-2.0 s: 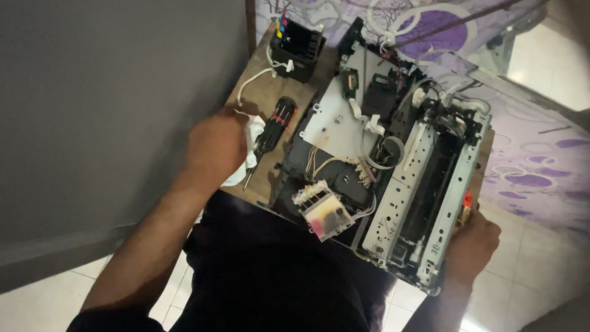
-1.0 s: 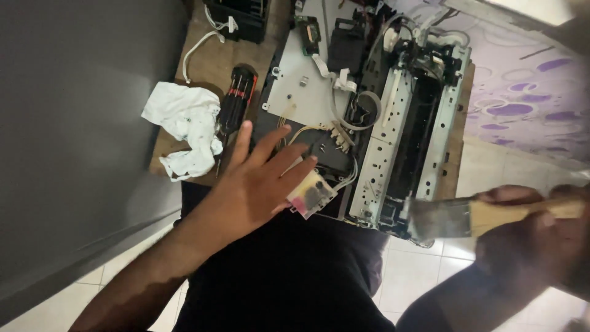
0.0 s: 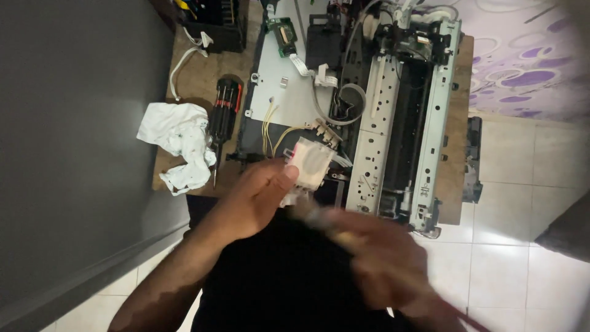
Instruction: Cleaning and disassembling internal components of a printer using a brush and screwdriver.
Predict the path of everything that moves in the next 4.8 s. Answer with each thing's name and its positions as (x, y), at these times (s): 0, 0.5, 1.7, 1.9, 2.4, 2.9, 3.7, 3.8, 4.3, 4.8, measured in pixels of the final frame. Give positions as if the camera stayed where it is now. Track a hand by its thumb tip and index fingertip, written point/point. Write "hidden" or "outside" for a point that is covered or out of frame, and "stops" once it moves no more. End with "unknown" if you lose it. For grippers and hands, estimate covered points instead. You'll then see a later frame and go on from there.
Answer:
wooden paintbrush with red tip: (360, 247) (337, 215) (469, 228) (389, 218) (370, 213) (338, 241) (339, 222) (344, 210) (348, 190) (492, 146)
translucent ink damper unit: (309, 168) (308, 162) (307, 200) (307, 198) (304, 206) (287, 197) (290, 205) (294, 205) (313, 209) (308, 202)
left hand: (294, 169)/(296, 195) (295, 168)/(316, 184) (301, 226)/(306, 161) (308, 235)/(311, 155) (307, 238)/(296, 126) (306, 238)/(288, 121) (314, 240)/(271, 113) (314, 242)/(273, 112) (317, 240)/(272, 112) (308, 231)/(299, 136)
right hand: (361, 257)/(346, 253) (338, 220)/(343, 202) (491, 231)/(450, 216) (398, 233)/(359, 226) (341, 221)/(314, 205) (315, 263)/(302, 247) (377, 238)/(317, 227) (386, 219)/(314, 219) (323, 208)/(316, 213) (484, 143)/(519, 127)

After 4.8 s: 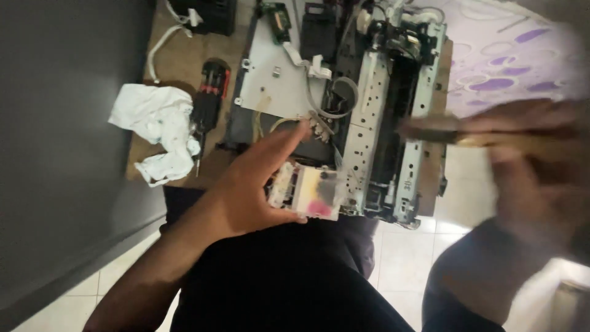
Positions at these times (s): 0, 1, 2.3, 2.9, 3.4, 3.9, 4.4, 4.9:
wooden paintbrush with red tip: (498, 138) (429, 162) stops
translucent ink damper unit: (309, 191) (308, 189) (333, 187) (332, 193) (327, 197) (318, 185) (318, 185) (321, 180)
black cartridge holder with coloured tabs: (203, 16) (203, 16) (203, 16) outside (179, 42) (231, 91) (247, 102) (239, 99)
left hand: (307, 220)/(303, 123) (319, 224)/(306, 129) (193, 28)/outside (200, 6)/outside (200, 46)/(149, 27) (278, 99)/(191, 58) (255, 89)/(244, 84) (206, 83)/(203, 110)
right hand: (487, 136)/(520, 122) (373, 215)/(392, 188) (310, 226)/(349, 161) (309, 232)/(350, 159) (310, 241)/(340, 161) (300, 227)/(332, 153) (299, 226)/(335, 149) (298, 222)/(342, 146)

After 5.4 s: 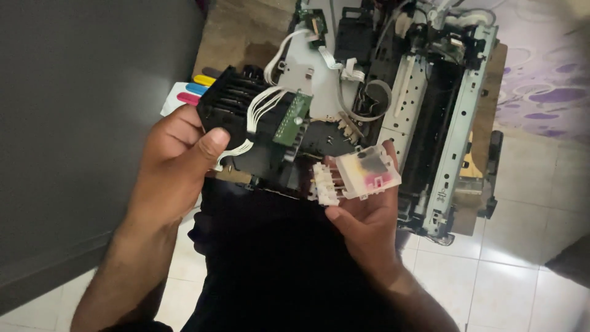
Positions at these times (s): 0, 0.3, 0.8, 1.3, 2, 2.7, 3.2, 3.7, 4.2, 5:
translucent ink damper unit: (358, 175) (358, 171) (352, 176) (368, 169) (374, 153) (374, 152) (384, 146) (374, 142) (362, 149) (357, 149)
black cartridge holder with coloured tabs: (253, 120) (275, 138) (287, 148) (303, 154) (306, 144) (309, 143) (317, 136) (317, 127) (310, 132) (307, 130)
left hand: (226, 131)/(225, 129) (252, 147)/(245, 153) (267, 162)/(264, 165) (275, 173)/(286, 137) (305, 189)/(285, 171) (303, 182)/(290, 152) (318, 182)/(306, 155) (303, 160)/(279, 120) (294, 147)/(287, 112) (296, 152)/(275, 118)
right hand: (330, 211)/(386, 144) (327, 205)/(384, 140) (313, 203)/(386, 138) (328, 202)/(383, 135) (384, 192)/(392, 138) (342, 184)/(357, 177) (353, 177)/(366, 171) (343, 176)/(364, 154) (326, 177)/(347, 138) (321, 176)/(345, 143)

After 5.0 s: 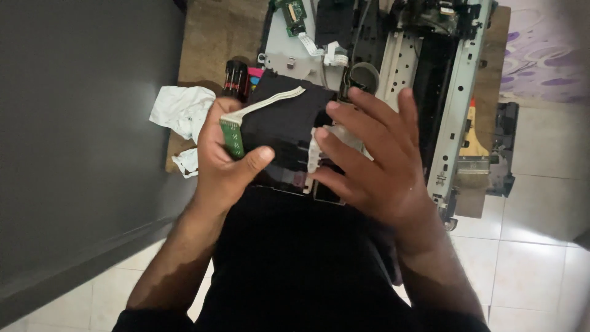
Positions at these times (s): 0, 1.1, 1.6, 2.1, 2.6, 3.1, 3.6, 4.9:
translucent ink damper unit: (336, 141) (361, 121) (371, 121) (384, 117) (366, 140) (344, 127) (345, 127) (338, 115)
black cartridge holder with coloured tabs: (284, 124) (292, 117) (306, 113) (322, 111) (302, 119) (284, 112) (290, 113) (277, 94)
left hand: (271, 150)/(250, 115) (290, 161)/(265, 143) (288, 167)/(268, 142) (293, 163)/(292, 146) (329, 178)/(262, 113) (329, 159)/(259, 118) (333, 163)/(289, 125) (308, 143)/(254, 161)
right hand: (302, 171)/(322, 136) (320, 166)/(329, 162) (332, 167)/(358, 141) (341, 166)/(366, 140) (329, 163)/(337, 156) (306, 179)/(324, 146) (325, 175)/(321, 145) (353, 168)/(351, 170)

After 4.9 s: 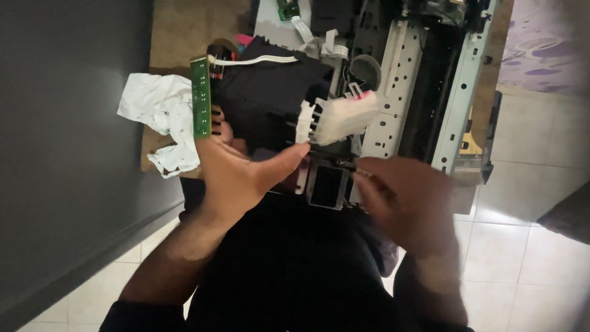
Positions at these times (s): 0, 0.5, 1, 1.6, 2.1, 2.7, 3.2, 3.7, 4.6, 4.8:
translucent ink damper unit: (341, 119) (338, 116) (341, 110) (331, 113) (334, 113) (343, 127) (346, 200) (329, 149) stops
black cartridge holder with coloured tabs: (272, 94) (273, 97) (273, 90) (268, 95) (270, 97) (271, 108) (278, 203) (258, 141) (263, 131) (266, 129)
left hand: (306, 149)/(246, 172) (307, 142)/(257, 100) (312, 129)/(254, 154) (303, 133)/(276, 105) (308, 134)/(288, 102) (297, 166)/(272, 127) (269, 221)/(287, 220) (290, 198)/(296, 190) (297, 184)/(243, 175) (296, 186)/(235, 161)
right hand: (355, 177)/(353, 178) (324, 165)/(322, 154) (313, 149)/(316, 156) (313, 144)/(320, 163) (317, 151)/(320, 160) (352, 191)/(356, 184) (339, 238)/(343, 237) (330, 203)/(336, 197) (301, 181)/(308, 173) (298, 184)/(304, 178)

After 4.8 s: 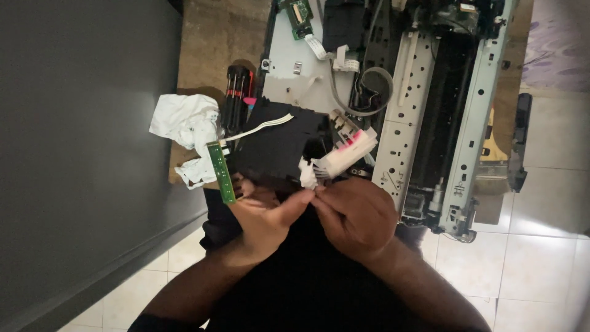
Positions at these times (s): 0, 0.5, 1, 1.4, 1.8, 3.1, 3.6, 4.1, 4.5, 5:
translucent ink damper unit: (342, 157) (341, 160) (339, 156) (340, 155) (342, 153) (345, 158) (348, 157) (327, 170) (307, 164) (338, 161)
black cartridge holder with coloured tabs: (281, 143) (279, 146) (278, 144) (279, 144) (281, 143) (282, 147) (288, 149) (276, 144) (265, 147) (281, 150)
black and red multi-bit screwdriver: (237, 97) (237, 97) (237, 97) (237, 97) (237, 97) (237, 97) (237, 97) (237, 97) (232, 115) outside
left hand: (311, 197)/(252, 174) (319, 201)/(256, 157) (315, 195)/(269, 159) (313, 195)/(276, 168) (312, 196)/(285, 175) (315, 190)/(298, 197) (315, 190)/(286, 154) (307, 199)/(263, 166) (293, 194)/(250, 154) (317, 191)/(256, 152)
right hand: (311, 195)/(316, 189) (308, 198)/(312, 192) (313, 193)/(319, 185) (312, 192)/(319, 186) (313, 193)/(320, 184) (322, 197)/(319, 198) (323, 208)/(329, 202) (218, 87)/(200, 80) (227, 92)/(214, 96) (267, 15)/outside

